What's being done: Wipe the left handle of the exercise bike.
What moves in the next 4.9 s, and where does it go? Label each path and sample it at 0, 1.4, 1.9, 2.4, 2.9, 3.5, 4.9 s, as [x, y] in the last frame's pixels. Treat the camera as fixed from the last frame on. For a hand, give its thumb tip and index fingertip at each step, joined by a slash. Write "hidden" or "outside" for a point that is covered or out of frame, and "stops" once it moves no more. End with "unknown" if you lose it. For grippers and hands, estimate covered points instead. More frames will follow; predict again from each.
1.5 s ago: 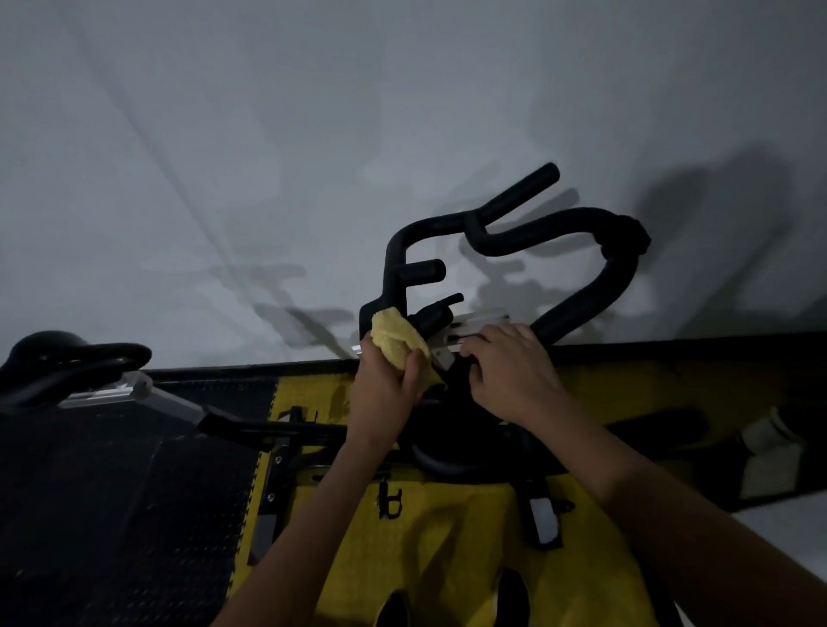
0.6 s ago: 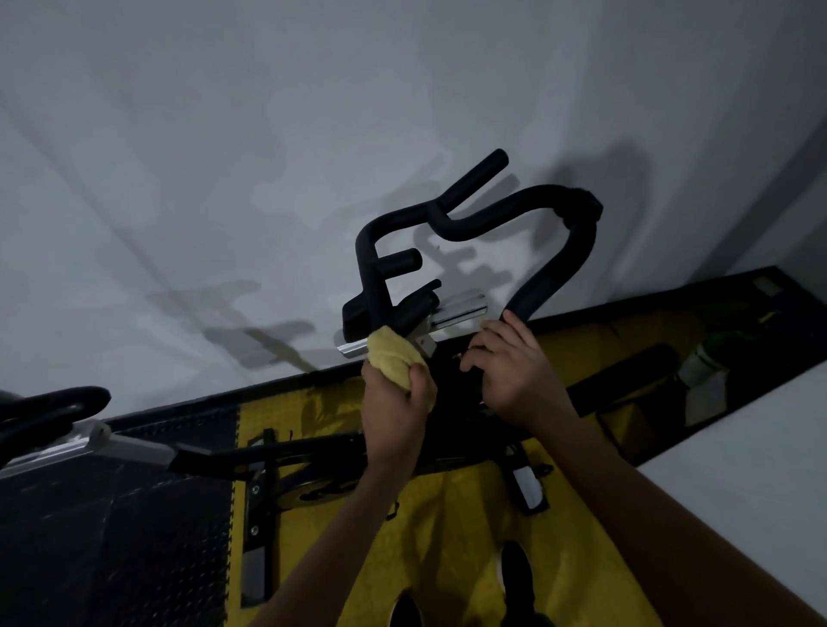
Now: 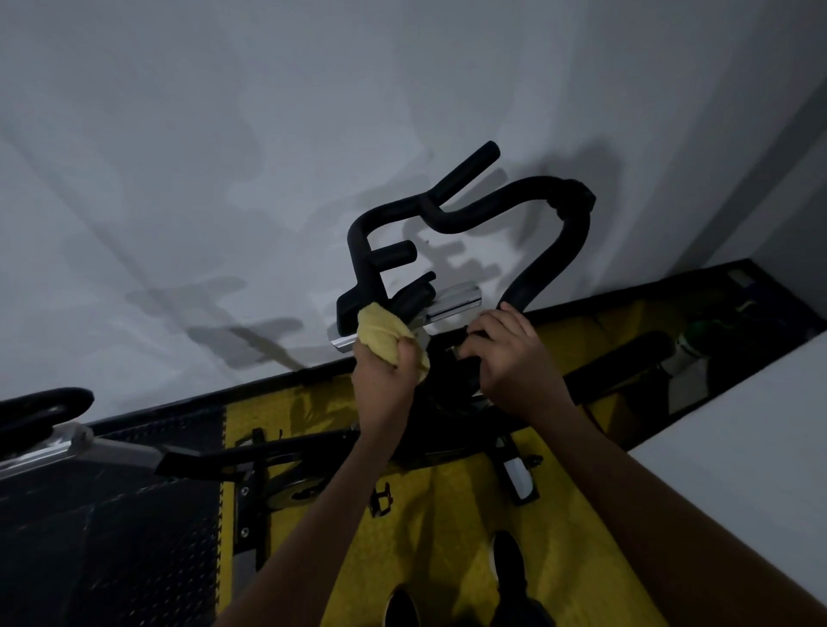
yellow cleaning cloth: [389, 336] [388, 318] [411, 393] [420, 402] [452, 414] [414, 360] [391, 291]
left hand: [406, 341]/[384, 340] [400, 310]/[371, 304] [449, 404]/[418, 373] [436, 425]/[421, 383] [500, 383]/[467, 418] [419, 347]/[403, 331] [405, 277]/[377, 265]
right hand: [487, 349]/[471, 353] [492, 351]/[487, 362] [496, 348]/[488, 361] [498, 345]/[490, 352] [502, 343]/[494, 349] [497, 348]/[492, 359] [484, 349]/[485, 356]

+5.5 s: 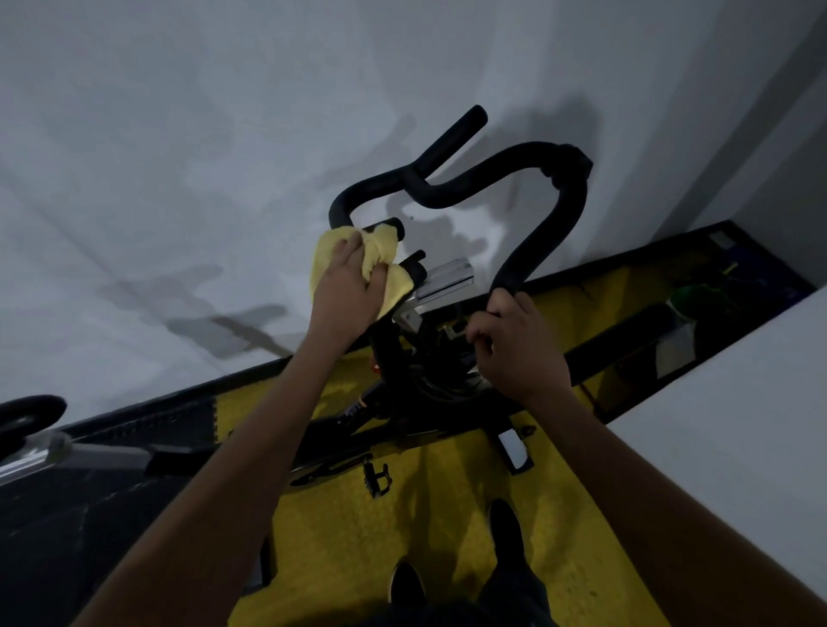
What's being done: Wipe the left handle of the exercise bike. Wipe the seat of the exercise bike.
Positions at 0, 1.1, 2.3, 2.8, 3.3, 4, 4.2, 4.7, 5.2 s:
yellow cleaning cloth: [360, 265] [412, 270] [372, 244] [366, 261] [355, 314] [160, 323] [64, 379] outside outside
left hand: [380, 262]/[368, 240] [444, 254]/[420, 272] [383, 220]/[354, 207] [383, 261]/[367, 242] [334, 263]/[359, 296] [59, 284]/[155, 276] outside/[35, 317] outside outside
right hand: [479, 332]/[478, 342] [478, 333]/[480, 335] [477, 328]/[479, 336] [483, 331]/[487, 343] [421, 296]/[416, 278] [139, 257]/[150, 308] [45, 318]/[63, 345] outside outside

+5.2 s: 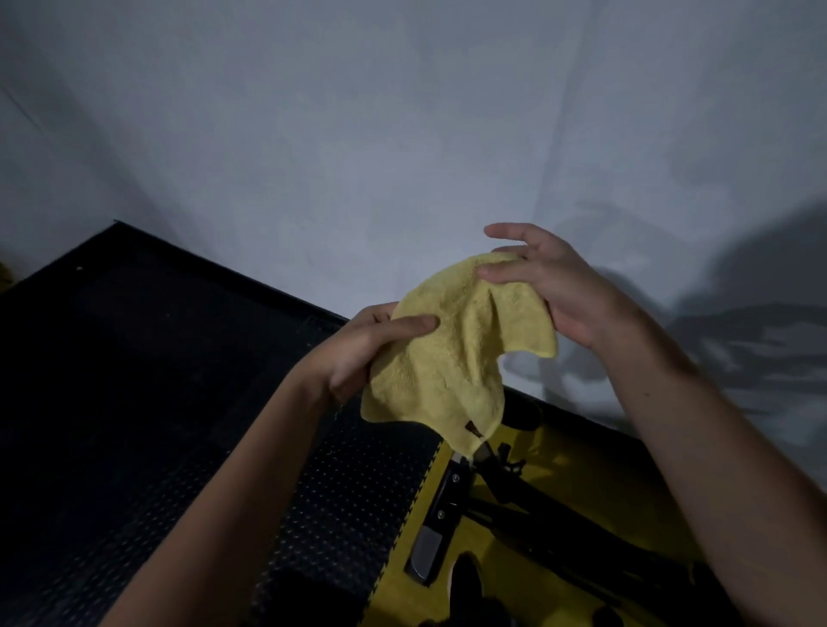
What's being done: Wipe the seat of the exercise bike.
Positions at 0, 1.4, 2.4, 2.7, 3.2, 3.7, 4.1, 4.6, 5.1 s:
yellow cleaning cloth: [450, 346] [435, 301] [423, 354] [428, 371] [430, 354] [413, 370] [432, 349] [421, 357] [408, 366]
left hand: [436, 325]/[442, 331] [416, 278]/[408, 263] [409, 310]/[397, 295] [437, 341]/[438, 321] [442, 325]/[436, 332] [440, 354]/[429, 333] [433, 319]/[424, 335] [445, 331]/[429, 333] [411, 341]/[402, 338]
right hand: [478, 275]/[481, 236] [457, 321]/[504, 262] [463, 342]/[473, 331] [491, 376]/[496, 388] [504, 371]/[507, 402] stops

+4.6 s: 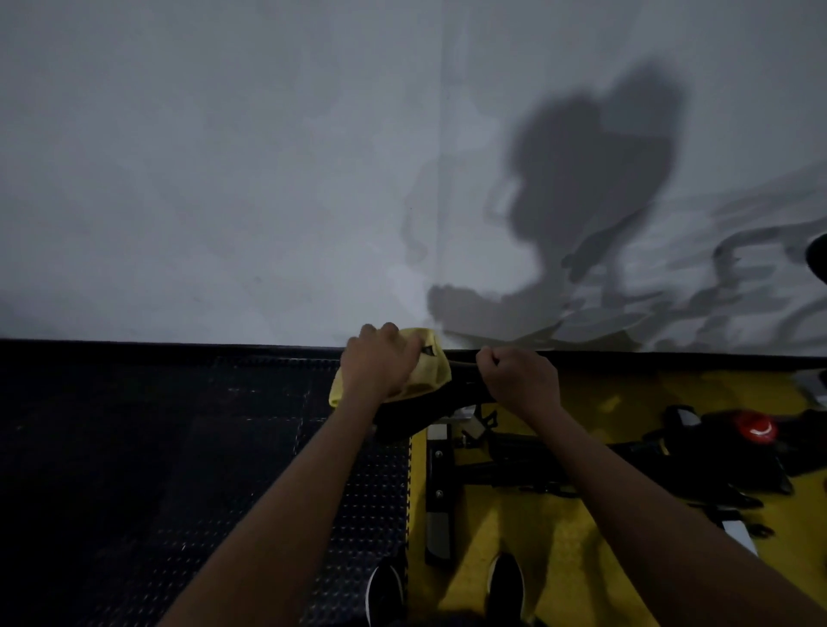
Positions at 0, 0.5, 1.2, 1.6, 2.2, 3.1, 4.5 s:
yellow cleaning cloth: [398, 368] [390, 384] [399, 357] [413, 365] [400, 369] [402, 367] [405, 361]
left hand: [416, 333]/[392, 339] [387, 358]/[367, 355] [404, 344]/[400, 330] [456, 345]/[420, 371] [401, 345]/[383, 333] [445, 345]/[418, 361] [405, 334]/[396, 342]

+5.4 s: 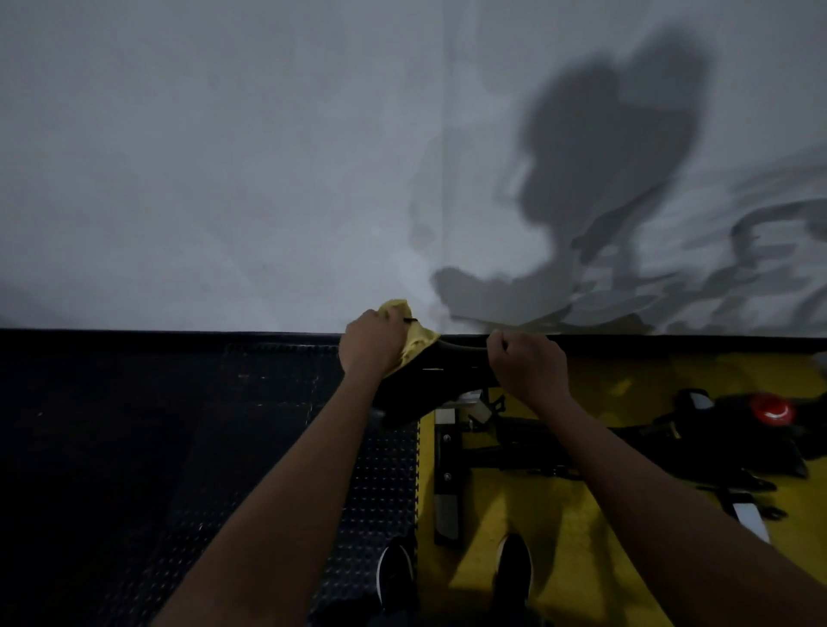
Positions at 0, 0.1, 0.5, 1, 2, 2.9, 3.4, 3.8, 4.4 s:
yellow cleaning cloth: [401, 336] [400, 340] [393, 388] [398, 352] [406, 352] [399, 345] [394, 385] [394, 350] [404, 371]
left hand: [385, 312]/[382, 330] [389, 310]/[382, 325] [412, 375]/[382, 347] [411, 315]/[395, 332] [430, 337]/[419, 342] [397, 313]/[387, 333] [429, 383]/[419, 347] [408, 317]/[396, 335] [422, 354]/[416, 327]

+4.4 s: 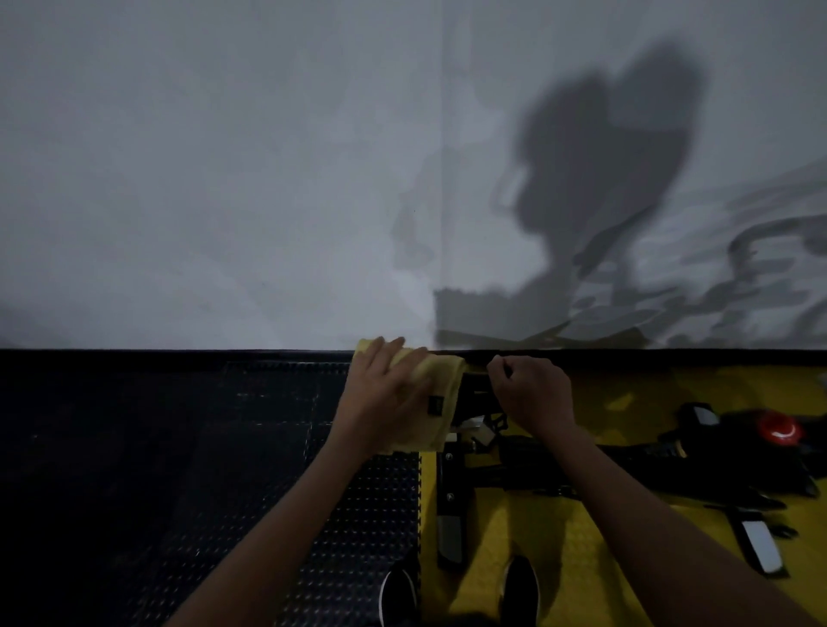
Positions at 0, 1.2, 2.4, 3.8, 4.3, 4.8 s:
yellow cleaning cloth: [407, 397] [394, 372] [396, 411] [417, 385] [398, 381] [392, 396]
left hand: [425, 380]/[419, 351] [420, 345]/[404, 357] [413, 397]/[391, 373] [465, 364]/[443, 373] [408, 350]/[401, 349] [399, 360]/[373, 337]

